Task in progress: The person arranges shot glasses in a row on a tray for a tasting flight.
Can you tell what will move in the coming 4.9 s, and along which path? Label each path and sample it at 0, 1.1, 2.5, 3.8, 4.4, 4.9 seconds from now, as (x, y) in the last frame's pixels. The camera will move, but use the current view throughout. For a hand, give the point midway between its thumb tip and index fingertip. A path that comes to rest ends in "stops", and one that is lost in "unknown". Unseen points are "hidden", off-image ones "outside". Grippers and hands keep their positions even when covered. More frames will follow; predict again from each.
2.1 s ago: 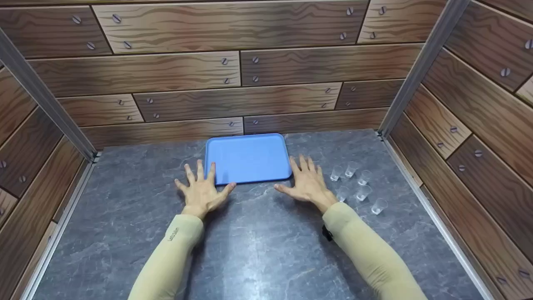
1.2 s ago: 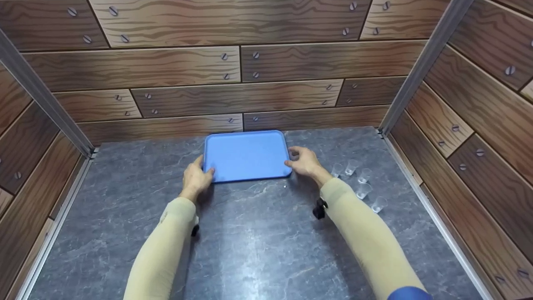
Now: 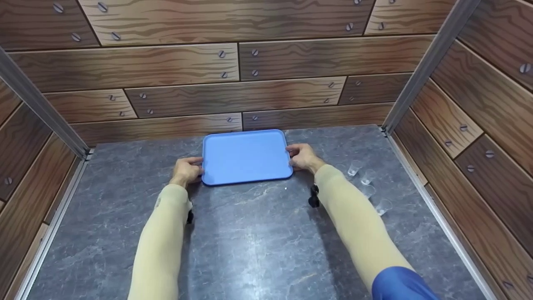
blue plastic tray: (247, 157) (248, 165) (251, 194) (256, 212) stops
left hand: (213, 169) (214, 177) (213, 206) (216, 221) (214, 218) (213, 217)
right hand: (296, 162) (299, 169) (305, 198) (312, 214) (341, 196) (375, 194)

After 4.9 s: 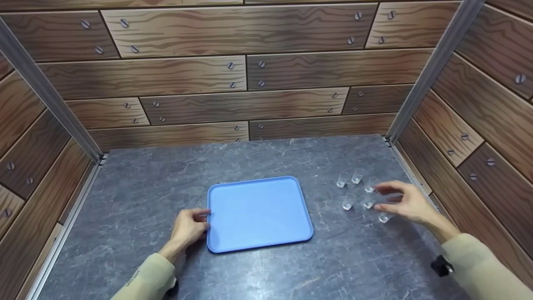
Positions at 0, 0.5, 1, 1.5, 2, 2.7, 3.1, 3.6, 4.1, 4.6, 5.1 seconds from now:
clear shot glass: (386, 215) (386, 215) (385, 214) (388, 210) (365, 198) (299, 194) (264, 201) (238, 194) (225, 195) stops
right hand: (378, 201) (388, 211) (389, 214) (391, 207) (368, 197) (302, 195) (268, 203) (243, 197) (230, 197) (227, 197) (239, 197)

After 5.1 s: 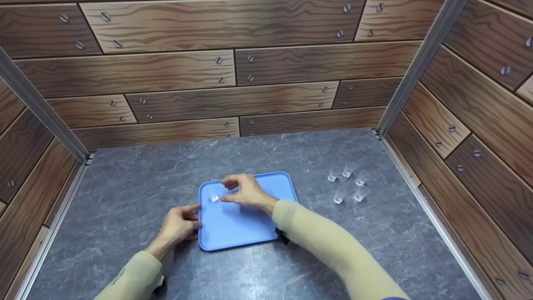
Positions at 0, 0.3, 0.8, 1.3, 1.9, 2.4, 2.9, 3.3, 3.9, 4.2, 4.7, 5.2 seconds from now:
clear shot glass: (361, 193) (361, 193) (361, 193) (361, 193) (361, 193) (361, 193) (361, 193) (361, 189) (354, 173) (339, 171) (313, 170) (285, 173)
right hand: (230, 194) (243, 195) (273, 201) (324, 186) (363, 190) (366, 193) (363, 193) (365, 186) (358, 173) (344, 172) (318, 170) (289, 174)

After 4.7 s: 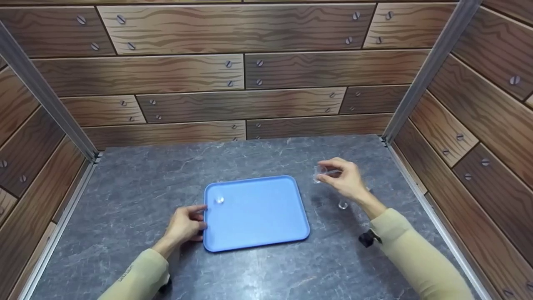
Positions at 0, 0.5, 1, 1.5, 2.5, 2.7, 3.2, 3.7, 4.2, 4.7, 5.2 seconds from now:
clear shot glass: (319, 174) (291, 177) (266, 180) (244, 189) (234, 193) stops
right hand: (324, 174) (295, 178) (271, 181) (249, 188) (239, 194) (239, 194) (249, 192) (268, 192) (294, 187) (323, 194) (344, 199)

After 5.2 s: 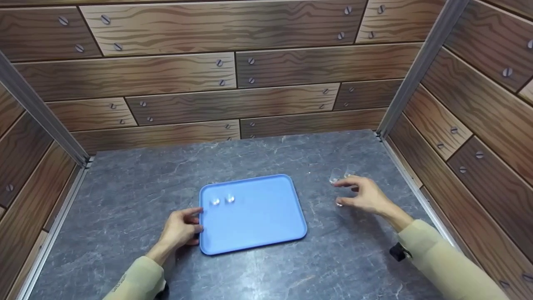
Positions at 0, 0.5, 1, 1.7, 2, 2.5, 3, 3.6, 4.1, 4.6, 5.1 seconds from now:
clear shot glass: (340, 201) (340, 201) (342, 198) (339, 196) (334, 193) (320, 186) (300, 184) (276, 183) (257, 187) (246, 192) (244, 193)
right hand: (340, 196) (347, 197) (347, 197) (344, 195) (339, 192) (325, 186) (305, 185) (281, 183) (263, 186) (252, 191) (249, 193)

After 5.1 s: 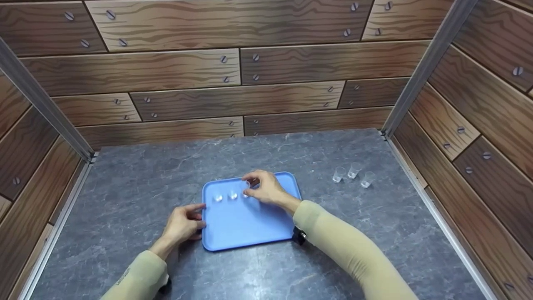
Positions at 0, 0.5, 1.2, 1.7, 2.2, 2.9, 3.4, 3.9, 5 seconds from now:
right hand: (252, 190) (255, 190) (276, 194) (299, 192) (331, 179) (369, 175) (373, 180) (374, 180) (369, 181)

